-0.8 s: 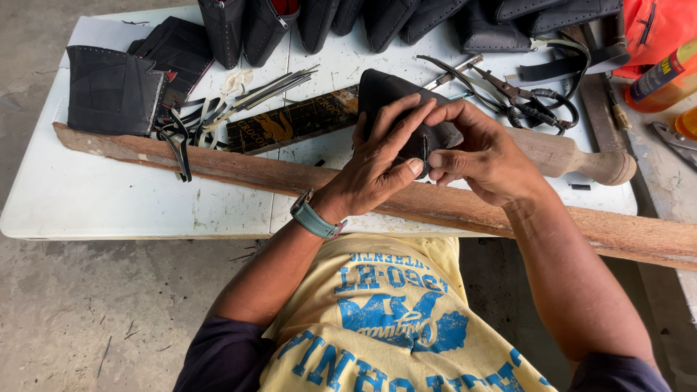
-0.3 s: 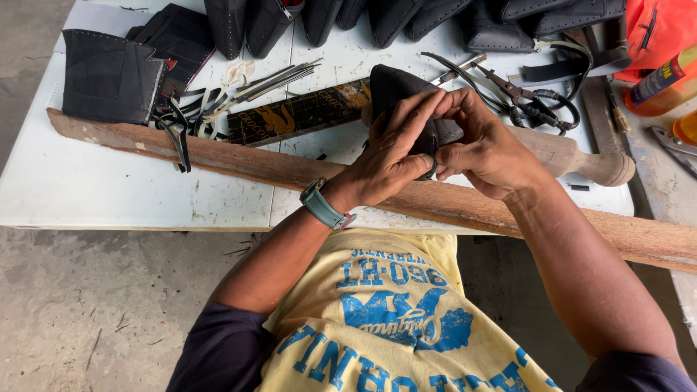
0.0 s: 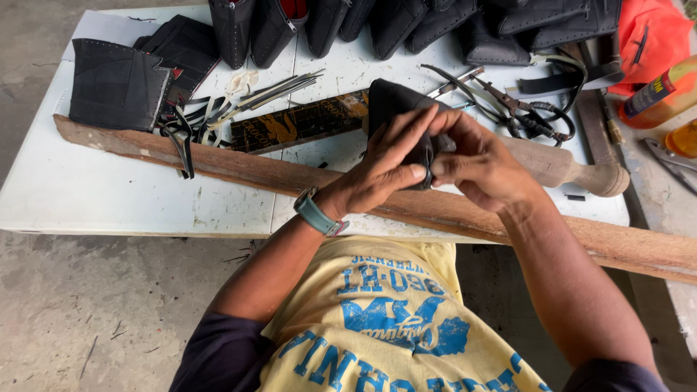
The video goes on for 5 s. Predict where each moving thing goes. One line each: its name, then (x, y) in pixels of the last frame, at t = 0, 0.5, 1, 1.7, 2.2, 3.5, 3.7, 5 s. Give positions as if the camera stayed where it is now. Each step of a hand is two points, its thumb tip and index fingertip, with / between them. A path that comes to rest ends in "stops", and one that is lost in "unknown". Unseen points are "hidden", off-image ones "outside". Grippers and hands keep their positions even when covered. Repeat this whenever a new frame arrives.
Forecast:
black rubber zippered pouch: (408, 124) (414, 128) (415, 130) (417, 133) (412, 138) (410, 123) (412, 125) (416, 134)
left hand: (422, 173)/(434, 106) (427, 173)/(441, 117) (430, 176)/(446, 117) (414, 181)/(422, 105) (402, 168)/(420, 129) (413, 120)/(425, 83) (415, 132)/(430, 90) (405, 99)/(416, 66)
right hand: (437, 171)/(433, 134) (440, 173)/(435, 144) (442, 175)/(436, 144) (424, 213)/(422, 135) (425, 165)/(412, 150) (409, 154)/(416, 101) (427, 163)/(425, 110) (423, 102)/(418, 85)

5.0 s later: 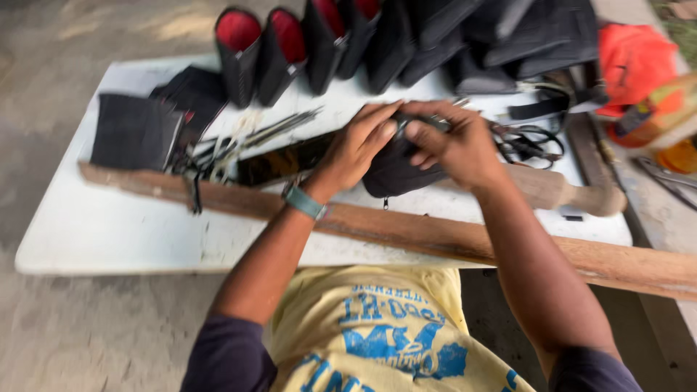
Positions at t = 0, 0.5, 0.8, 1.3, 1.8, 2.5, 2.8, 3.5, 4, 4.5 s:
black rubber zippered pouch: (405, 158) (416, 138) (418, 138) (418, 140) (419, 143) (383, 189) (371, 195) (376, 207) (419, 184) (330, 151)
left hand: (394, 126)/(404, 95) (422, 105)/(428, 72) (422, 104)/(430, 73) (423, 114)/(431, 83) (426, 119)/(430, 92) (381, 144)/(398, 76) (371, 158)/(398, 116) (398, 195)/(411, 162) (342, 189)/(363, 189) (258, 144)/(274, 123)
right hand: (411, 129)/(406, 112) (440, 108)/(436, 83) (439, 107)/(435, 85) (435, 114)/(433, 95) (434, 114)/(431, 100) (386, 168)/(383, 132) (390, 184)/(386, 149) (391, 223)/(396, 181) (477, 184)/(486, 150) (392, 231)/(389, 205)

